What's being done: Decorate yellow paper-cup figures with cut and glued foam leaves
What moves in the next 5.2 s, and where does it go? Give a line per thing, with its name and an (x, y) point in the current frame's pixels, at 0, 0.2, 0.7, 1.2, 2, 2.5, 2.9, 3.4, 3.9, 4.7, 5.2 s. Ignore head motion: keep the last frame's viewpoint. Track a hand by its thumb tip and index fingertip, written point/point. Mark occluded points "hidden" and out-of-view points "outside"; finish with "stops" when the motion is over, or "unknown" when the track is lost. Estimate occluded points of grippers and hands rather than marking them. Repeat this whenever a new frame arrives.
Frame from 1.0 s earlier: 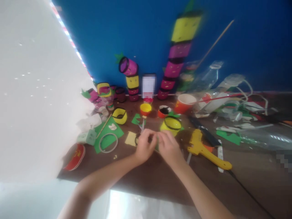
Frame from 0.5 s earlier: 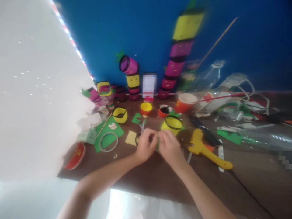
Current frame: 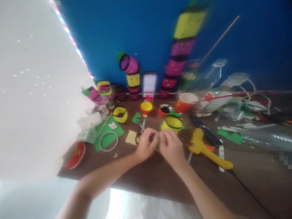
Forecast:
yellow hot glue gun: (202, 147) (202, 147) (202, 147) (202, 147) (213, 146) (237, 155) (216, 148) (214, 145) (214, 145) (212, 146) (210, 148)
left hand: (157, 135)/(158, 137) (158, 134)/(158, 137) (157, 133)/(158, 135) (156, 130)/(157, 133) (170, 143)/(172, 142) (172, 139)/(173, 140) (172, 137)/(172, 138) stops
right hand: (163, 134)/(158, 134) (163, 134)/(160, 135) (168, 134)/(165, 134) (213, 120)/(214, 120) (213, 155)/(212, 145) (217, 158)/(211, 157) (195, 149)/(201, 161) (194, 146)/(196, 155) (194, 145)/(195, 154) (193, 148)/(195, 156) (201, 152)/(204, 153)

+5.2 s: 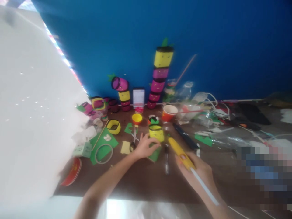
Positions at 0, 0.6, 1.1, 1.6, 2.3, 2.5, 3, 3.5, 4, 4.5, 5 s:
right hand: (179, 157)/(182, 157) (181, 154)/(181, 149) (161, 144)/(160, 145) (162, 143)/(162, 144) (160, 138)/(160, 139) (160, 138)/(160, 139) (161, 140)/(161, 139) (162, 142)/(160, 139) stops

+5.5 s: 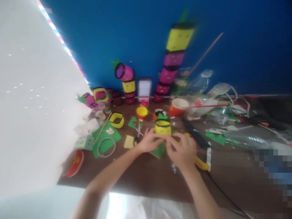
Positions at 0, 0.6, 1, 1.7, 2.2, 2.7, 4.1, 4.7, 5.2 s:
yellow cup figure with green leaves: (163, 128) (163, 128) (163, 128) (163, 128) (159, 120) (114, 90) (108, 104) (90, 106) (85, 110)
magenta cup figure with green leaves: (125, 72) (125, 72) (125, 72) (125, 72) (125, 72) (125, 72) (128, 67) (127, 68) (128, 66)
left hand: (163, 139)/(167, 140) (163, 139)/(167, 140) (163, 140)/(167, 140) (163, 139)/(168, 140) (159, 132)/(163, 131) (118, 103)/(122, 101) (111, 115)/(116, 113) (96, 118)/(101, 116) (91, 122)/(96, 119)
right hand: (170, 139)/(166, 136) (170, 140)/(167, 137) (170, 140)/(166, 136) (173, 140)/(170, 136) (205, 162)/(202, 156) (199, 156)/(195, 150) (125, 71)/(132, 59) (126, 73)/(134, 57) (126, 71)/(140, 52)

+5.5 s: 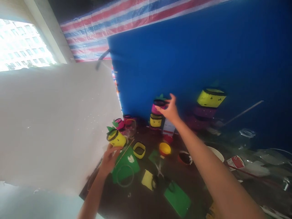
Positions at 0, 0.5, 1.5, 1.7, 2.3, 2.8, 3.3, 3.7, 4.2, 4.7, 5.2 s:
yellow cup figure with green leaves: (117, 139) (117, 141) (118, 144) (120, 143) (123, 141) (126, 124) (137, 126) (148, 128) (131, 134) stops
yellow cup figure with green leaves: hidden hidden (151, 102) (159, 98) (159, 100) (147, 126) (148, 140) (146, 146) (159, 101) (158, 102) (157, 102)
left hand: (119, 150)/(122, 148) (120, 152)/(123, 150) (120, 155)/(122, 153) (123, 155)/(125, 153) (126, 153)/(127, 151) (142, 132)/(136, 124) unknown
right hand: (155, 107)/(169, 93) (153, 111)/(164, 98) (151, 107)/(164, 91) (160, 99)/(171, 86) (159, 102)/(170, 90) (143, 132)/(157, 117) (158, 142)/(162, 129) (155, 155)/(153, 133) (159, 104)/(157, 95) (157, 107)/(155, 97) (157, 107)/(155, 98)

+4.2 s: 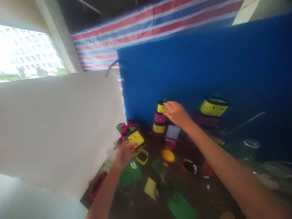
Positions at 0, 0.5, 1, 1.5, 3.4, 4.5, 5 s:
yellow cup figure with green leaves: (136, 139) (135, 137) (138, 137) (137, 137) (136, 142) (178, 158) (187, 130)
left hand: (124, 140)/(135, 145) (125, 142)/(136, 145) (130, 143)/(141, 146) (130, 143)/(141, 146) (131, 148)/(138, 150) (151, 156)/(165, 177) (130, 157)/(132, 159)
right hand: (163, 111)/(161, 102) (161, 114)/(159, 104) (161, 114)/(159, 105) (160, 114)/(160, 102) (165, 120)/(176, 108) (182, 168)/(181, 146) (189, 137)/(189, 127)

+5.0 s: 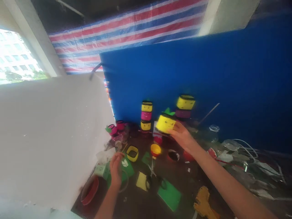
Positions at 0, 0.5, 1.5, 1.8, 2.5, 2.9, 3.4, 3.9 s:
yellow cup figure with green leaves: (166, 123) (146, 134) (148, 95) stops
left hand: (120, 155)/(123, 156) (134, 156)/(127, 144) (126, 165)/(125, 159) (126, 165)/(126, 159) (126, 164)/(126, 159) (124, 161)/(122, 154) (137, 161)/(128, 147) (136, 168)/(126, 154)
right hand: (168, 129)/(168, 121) (149, 138)/(151, 128) (148, 100)/(153, 94) (149, 100)/(154, 95) (155, 106)/(162, 99) (190, 166)/(187, 154) outside outside

